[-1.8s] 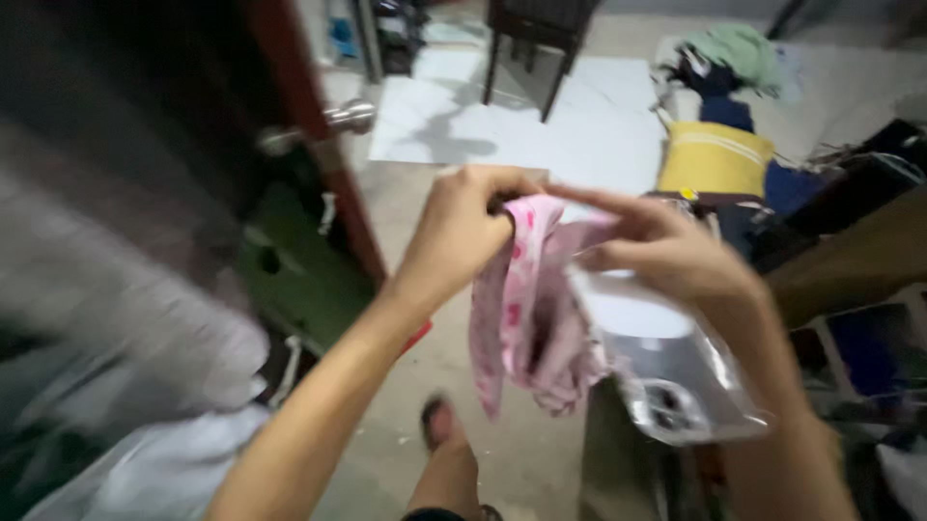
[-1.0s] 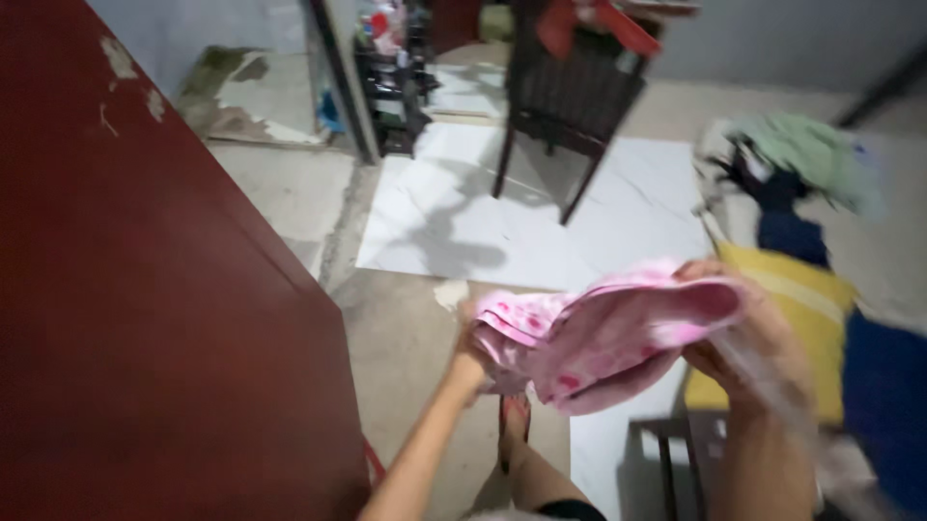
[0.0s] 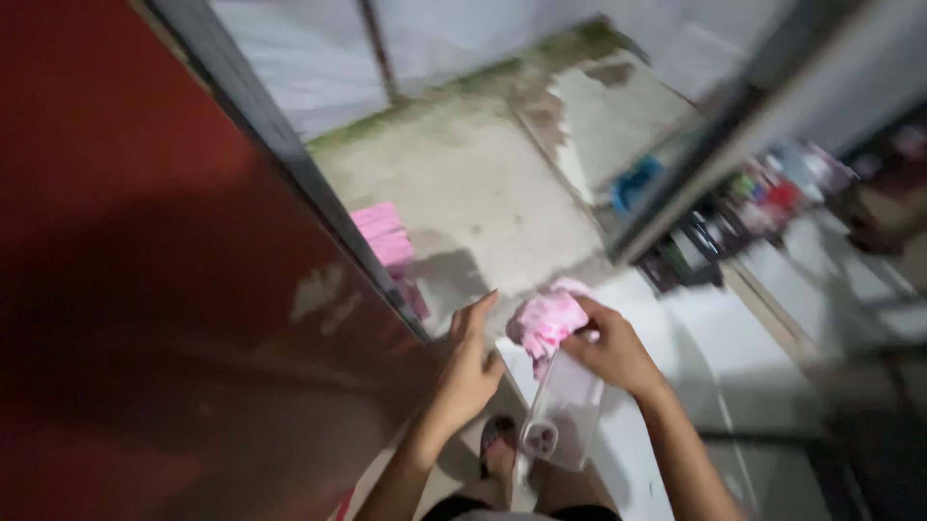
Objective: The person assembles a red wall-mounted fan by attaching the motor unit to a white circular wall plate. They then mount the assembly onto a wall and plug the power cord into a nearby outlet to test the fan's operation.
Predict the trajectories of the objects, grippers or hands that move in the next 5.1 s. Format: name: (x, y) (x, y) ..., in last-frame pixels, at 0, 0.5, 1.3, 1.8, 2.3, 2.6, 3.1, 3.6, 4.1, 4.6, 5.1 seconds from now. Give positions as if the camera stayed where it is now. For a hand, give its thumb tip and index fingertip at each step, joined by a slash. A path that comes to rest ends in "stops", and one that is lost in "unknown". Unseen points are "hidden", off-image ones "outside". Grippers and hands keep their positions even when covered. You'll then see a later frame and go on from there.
pink patterned cloth: (550, 321) (377, 170) (502, 188) hidden hidden hidden hidden hidden hidden hidden hidden
clear phone case: (565, 408) (451, 268) (695, 309) (891, 375) outside outside outside stops
left hand: (496, 355)/(493, 295) (447, 259)/(411, 229) (749, 266)/(760, 255) outside outside outside outside outside outside unknown
right hand: (563, 340)/(557, 307) (410, 236)/(391, 217) (879, 329)/(871, 320) outside outside outside outside outside outside unknown

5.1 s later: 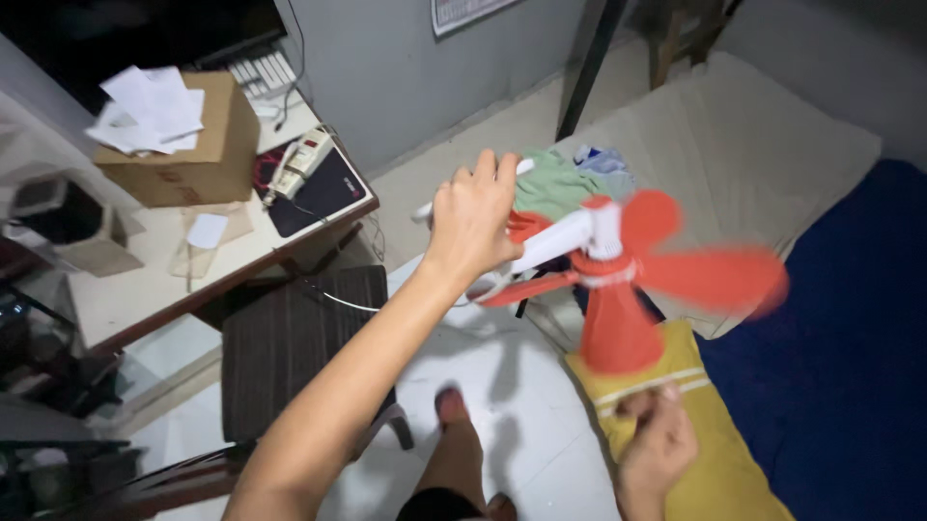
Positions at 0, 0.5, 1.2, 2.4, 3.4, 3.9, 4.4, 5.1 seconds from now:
red-bladed fan with white motor arm: (605, 253) (469, 178) (444, 74) outside outside outside outside outside
white round plate with red clip: (500, 195) (484, 93) (388, 59) outside outside outside outside outside
left hand: (509, 239)/(509, 166) (501, 71)/(464, 22) (330, 113)/(287, 97) outside outside outside outside outside
right hand: (653, 402)/(643, 400) (502, 120)/(513, 96) (412, 18)/(418, 27) outside outside outside outside outside

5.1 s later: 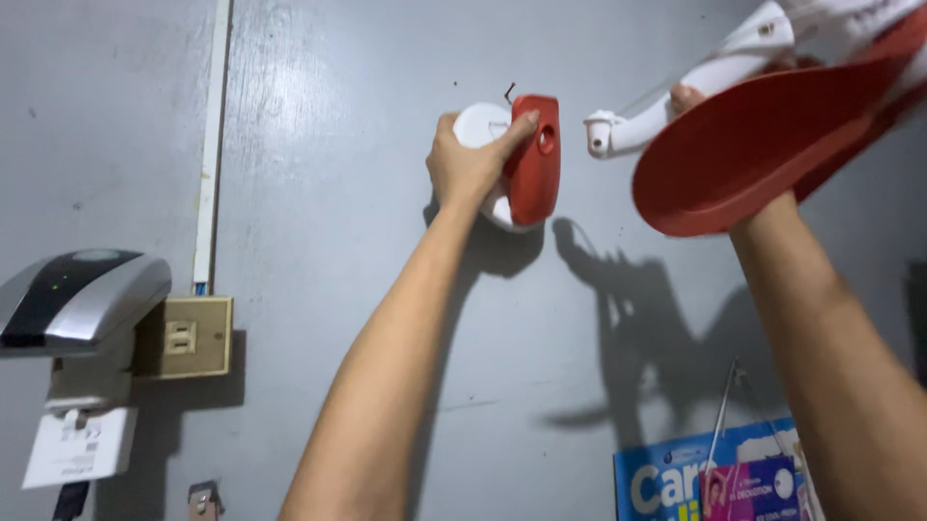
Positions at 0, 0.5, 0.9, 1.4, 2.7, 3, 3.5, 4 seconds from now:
red-bladed fan with white motor arm: (840, 65) (805, 323) outside outside hidden hidden hidden hidden
white round plate with red clip: (504, 162) (512, 358) outside outside hidden hidden hidden hidden
left hand: (534, 121)/(475, 122) (545, 350)/(492, 313) outside/(444, 514) outside unknown
right hand: (652, 155)/(707, 124) (695, 362)/(738, 338) outside outside unknown

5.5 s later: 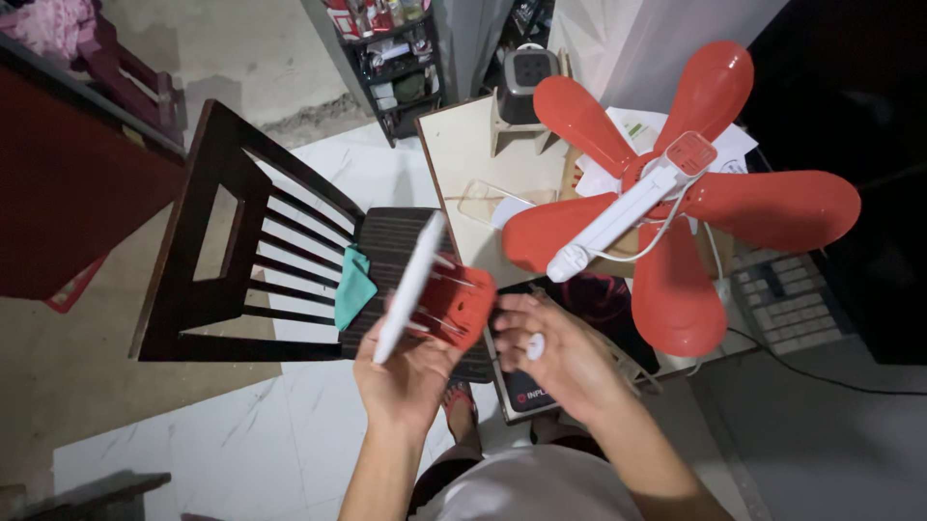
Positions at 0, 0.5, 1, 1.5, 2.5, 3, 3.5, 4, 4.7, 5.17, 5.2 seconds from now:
red-bladed fan with white motor arm: (666, 181) (666, 181) (666, 181) (679, 196) (652, 205) (641, 213) (645, 216) (660, 210) (651, 219) stops
white round plate with red clip: (420, 289) (453, 269) (535, 230) (563, 183) (520, 183) (498, 166) (483, 170) (520, 117) (504, 167) stops
small white screw knob: (535, 346) (616, 355) (644, 265) (671, 175) (611, 170) (588, 163) (566, 157) (624, 124) (594, 157) (593, 170) (593, 170)
left hand: (385, 315)/(408, 278) (419, 304)/(446, 282) (510, 276)/(471, 246) (572, 267)/(546, 248) (515, 239)/(504, 217) (531, 216)/(511, 195) (536, 227)/(509, 205) (526, 212)/(503, 190) (506, 214)/(492, 195) (520, 228)/(499, 198) (521, 227)/(500, 195)
right hand: (538, 304)/(503, 305) (599, 328)/(588, 303) (639, 199)/(611, 214) (640, 147)/(628, 159) (576, 150)/(574, 172) (554, 143)/(558, 171) (534, 136)/(535, 157) (593, 94)/(586, 111) (557, 131)/(555, 157) (555, 143)/(555, 167) (556, 143)/(555, 168)

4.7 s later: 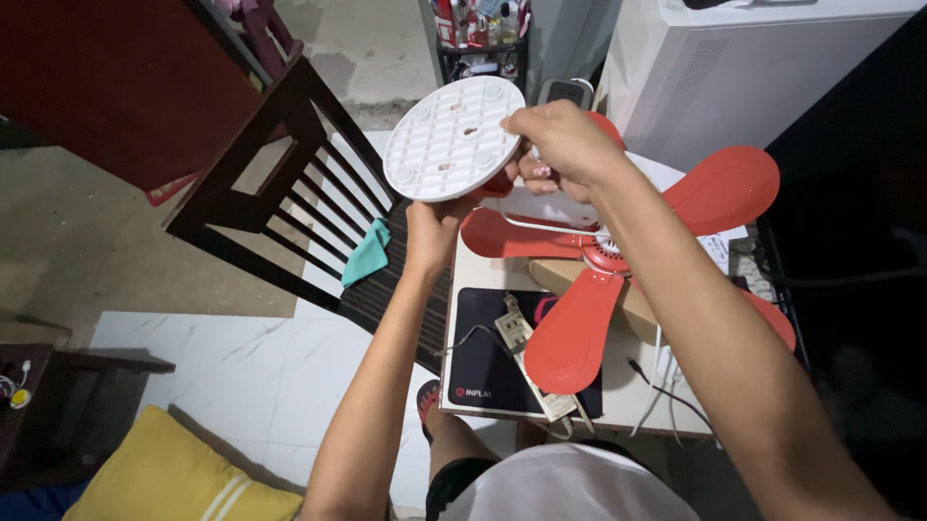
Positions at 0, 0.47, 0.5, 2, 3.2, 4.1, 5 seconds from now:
white round plate with red clip: (455, 140) (457, 142) (457, 143) (462, 132) (453, 133) (446, 92) (448, 156)
left hand: (473, 199)/(467, 180) (476, 212)/(470, 182) (476, 210)/(470, 180) (490, 183)/(453, 140) (469, 186)/(465, 157) (393, 133)/(391, 117) (412, 157)/(427, 158)
right hand: (507, 123)/(504, 147) (508, 135)/(505, 157) (508, 135)/(505, 158) (500, 142)/(493, 127) (536, 151)/(525, 137) (499, 107)/(495, 79) (554, 159)/(552, 152)

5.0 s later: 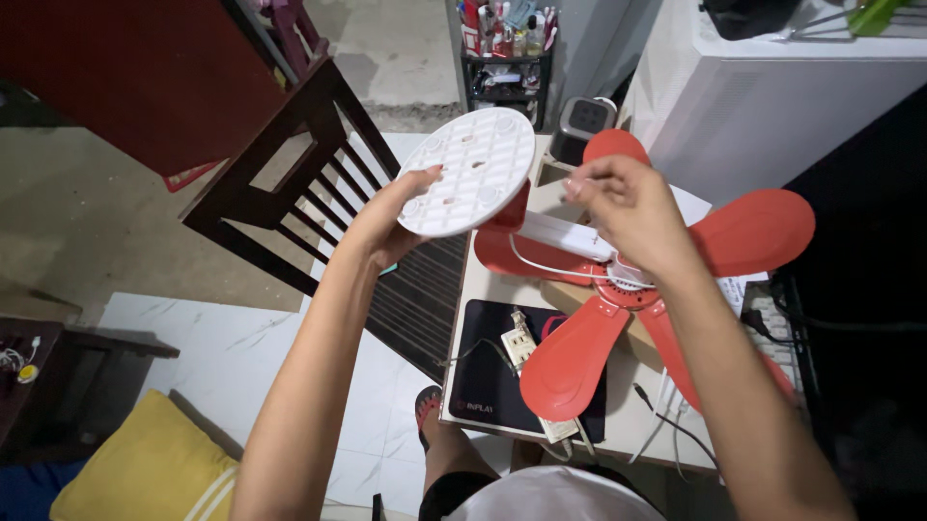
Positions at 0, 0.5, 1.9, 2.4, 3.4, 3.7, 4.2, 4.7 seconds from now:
red-bladed fan with white motor arm: (626, 275) (626, 275) (596, 264) (614, 240) (671, 225) (685, 223) (682, 231) (662, 239)
white round plate with red clip: (468, 172) (486, 204) (545, 109) (562, 51) (629, 17) (648, 22) (639, 40) (629, 65)
left hand: (432, 172)/(446, 172) (441, 201)/(468, 197) (503, 205)/(497, 176) (546, 155)/(530, 137) (609, 111)/(578, 113) (606, 116)/(577, 54) (592, 141)/(559, 48) (586, 151)/(527, 22)
right hand: (575, 184)/(573, 176) (547, 240)/(538, 202) (561, 177)/(557, 156) (576, 138)/(573, 117) (631, 121)/(634, 86) (657, 126)/(651, 97) (641, 116)/(626, 104) (624, 142)/(623, 125)

